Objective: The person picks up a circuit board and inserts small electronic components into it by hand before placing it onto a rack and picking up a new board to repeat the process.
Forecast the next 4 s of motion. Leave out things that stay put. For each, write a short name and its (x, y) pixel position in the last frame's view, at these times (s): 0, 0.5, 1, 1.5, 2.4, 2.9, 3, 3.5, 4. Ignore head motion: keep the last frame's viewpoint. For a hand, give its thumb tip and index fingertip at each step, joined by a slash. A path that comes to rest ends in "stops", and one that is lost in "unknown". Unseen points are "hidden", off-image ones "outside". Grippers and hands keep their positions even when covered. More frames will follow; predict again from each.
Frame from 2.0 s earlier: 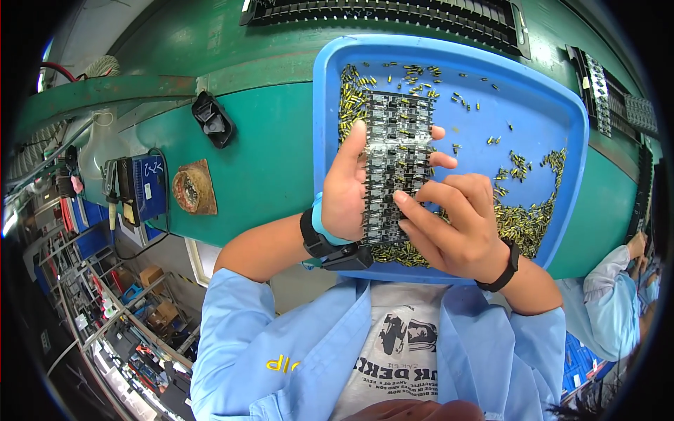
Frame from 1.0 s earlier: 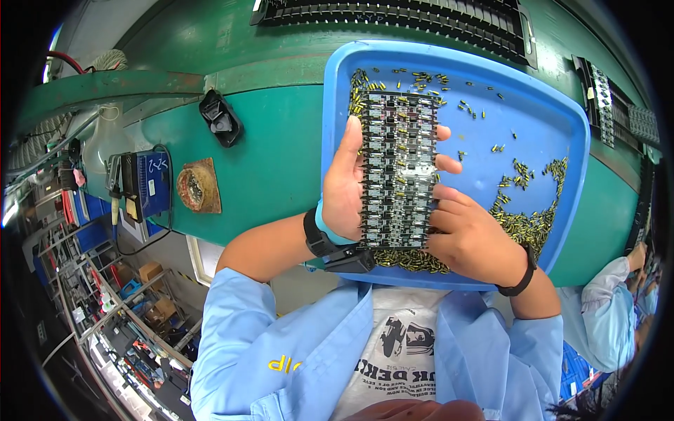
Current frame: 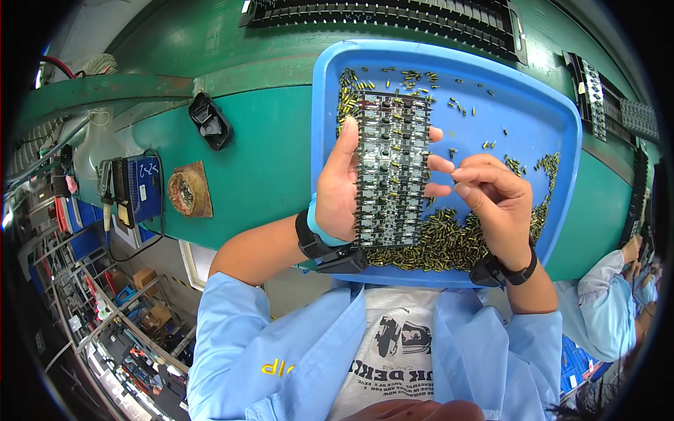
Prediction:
small black and yellow capacitor: (455, 181) (455, 186) (452, 184) (409, 211) hidden hidden hidden hidden hidden
right hand: (457, 192)/(456, 178) (455, 192)/(455, 180) (450, 190)/(448, 179) (423, 212)/(413, 207) (427, 212)/(414, 208) (429, 216)/(409, 213) (430, 216)/(410, 212) (427, 225)/(410, 214) (424, 251)/(416, 245)

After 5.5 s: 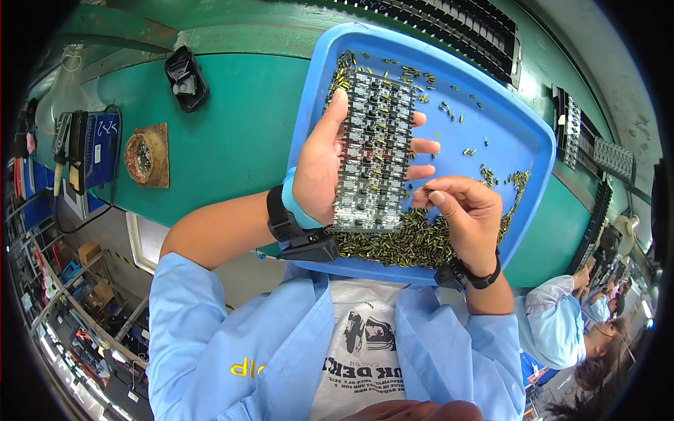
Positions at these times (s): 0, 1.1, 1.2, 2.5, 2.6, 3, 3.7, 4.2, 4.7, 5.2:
small black and yellow capacitor: (428, 191) (382, 207) (382, 206) hidden hidden hidden hidden hidden hidden hidden
small black and yellow capacitor: hidden hidden hidden hidden hidden hidden (440, 224) (447, 212) (429, 220) (405, 206)
right hand: (432, 196)/(429, 190) (390, 210)/(388, 202) (389, 211)/(386, 203) (402, 247)/(392, 235) (396, 257)/(384, 248) (391, 250)/(388, 247) (439, 227)/(450, 224) (450, 213)/(458, 211) (427, 227)/(443, 218) (414, 209)/(409, 204)

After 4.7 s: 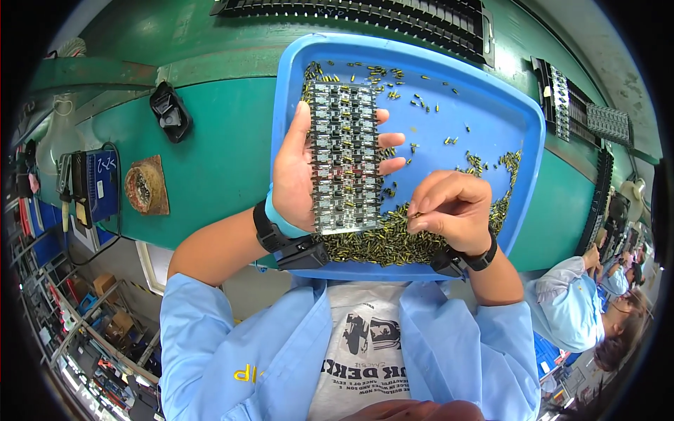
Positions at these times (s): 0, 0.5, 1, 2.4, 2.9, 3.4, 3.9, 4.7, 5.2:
black circuit board panel: (345, 157) (347, 158) (356, 157) (354, 158) (357, 156) (358, 154) (352, 156) (389, 206) (365, 263)
small black and yellow capacitor: (414, 216) (388, 204) (364, 219) hidden hidden hidden hidden hidden hidden
left hand: (298, 102)/(382, 112) (301, 104)/(385, 115) (310, 101)/(388, 109) (315, 102)/(382, 108) (315, 104)/(387, 109) (314, 103)/(390, 112) (304, 102)/(384, 103) (341, 122)/(408, 160) (393, 216)/(433, 241)
right hand: (412, 223)/(428, 212) (399, 207)/(391, 202) (381, 218)/(370, 217) (378, 229)/(371, 238) (377, 230)/(371, 236) (372, 232)/(360, 222) (381, 226)/(387, 207) (476, 189)/(462, 201) (426, 215)/(422, 225)

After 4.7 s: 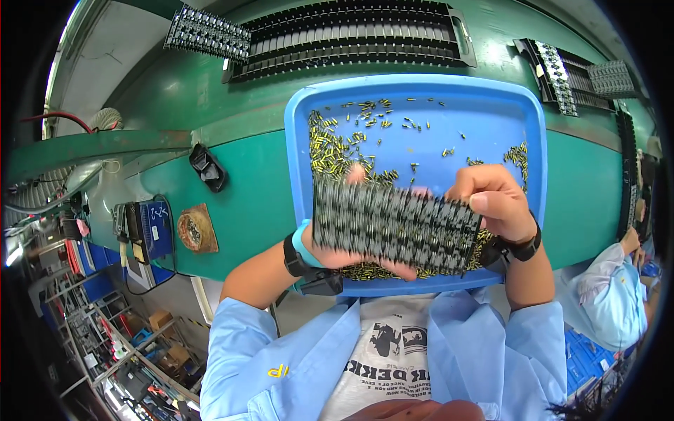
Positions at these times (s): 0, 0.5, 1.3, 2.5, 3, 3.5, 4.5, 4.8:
black circuit board panel: (394, 224) (374, 276) (380, 237) hidden (390, 248) (391, 248) (364, 230) (350, 227)
left hand: (342, 159)/(411, 179) (385, 231)/(444, 250) (349, 215)/(403, 163) unknown
right hand: (467, 194)/(461, 208) (425, 226)/(426, 237) (422, 204)/(417, 194) (422, 192)/(420, 182) (420, 197)/(423, 190) (422, 200)/(423, 193) (414, 247)/(399, 240) (398, 253)/(398, 251)

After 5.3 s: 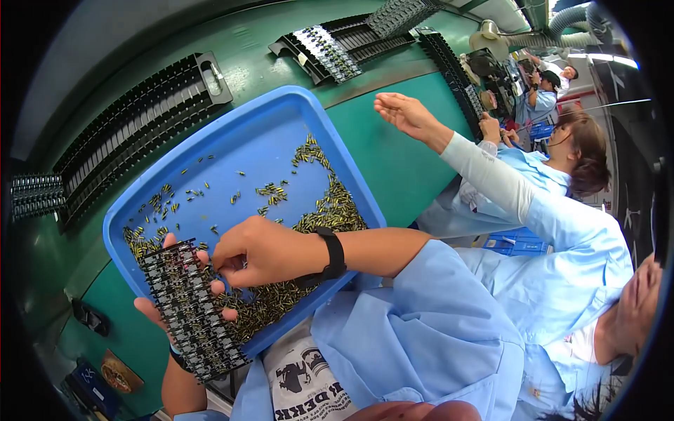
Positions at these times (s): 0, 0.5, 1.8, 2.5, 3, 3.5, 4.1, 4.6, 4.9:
black circuit board panel: (194, 310) (197, 305) (217, 309) (219, 312) (220, 312) (209, 310) (212, 307) stops
black circuit board panel: (329, 53) (329, 53) (329, 53) (329, 53) (329, 53) (329, 53) (330, 42) (200, 71) (192, 81)
small black and yellow capacitor: hidden (206, 252) (217, 263) hidden hidden hidden hidden hidden hidden
left hand: (133, 298)/(169, 236) (132, 295)/(174, 232) (169, 296)/(223, 236) (172, 297)/(230, 241) (172, 299)/(226, 238) (153, 303)/(203, 236) (156, 291)/(209, 229) unknown
right hand: (229, 276)/(226, 270) (219, 257)/(214, 253) (231, 259)/(213, 258) (252, 272)/(219, 266) (247, 286)/(216, 266) (244, 127)/(240, 77) (324, 51)/(347, 28) (194, 76)/(222, 36) (189, 90)/(212, 48)

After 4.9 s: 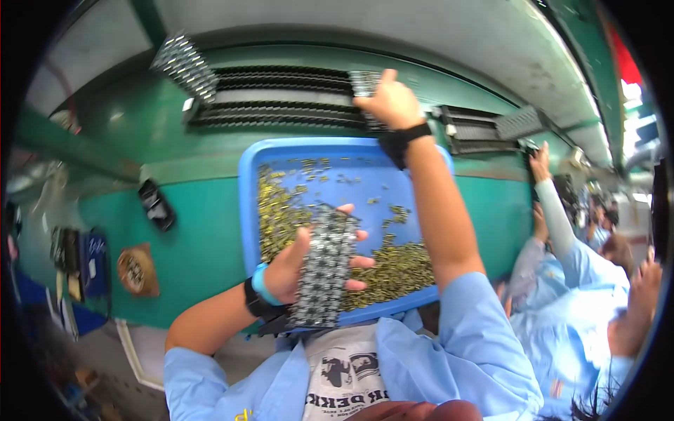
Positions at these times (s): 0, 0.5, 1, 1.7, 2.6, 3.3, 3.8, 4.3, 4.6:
black circuit board panel: (325, 266) (324, 265) (313, 261) (327, 256) (330, 261) (329, 263) (330, 264) (321, 259) (308, 253)
small black and yellow capacitor: hidden hidden hidden (352, 215) (337, 232) hidden hidden hidden hidden
left hand: (296, 226)/(347, 210) (290, 225)/(340, 207) (271, 223)/(330, 199) (304, 224)/(327, 199) (311, 227)/(336, 204) (310, 229)/(339, 208) (314, 232)/(342, 212) (290, 224)/(332, 202) (264, 212)/(319, 191)
right hand: (359, 101)/(388, 81) (365, 103)/(399, 83) (358, 273)/(350, 262) (362, 218)/(360, 211) (347, 236)/(345, 226) (357, 240)/(343, 232) (358, 252)/(342, 236) (354, 250)/(340, 236) (353, 259)/(350, 239)

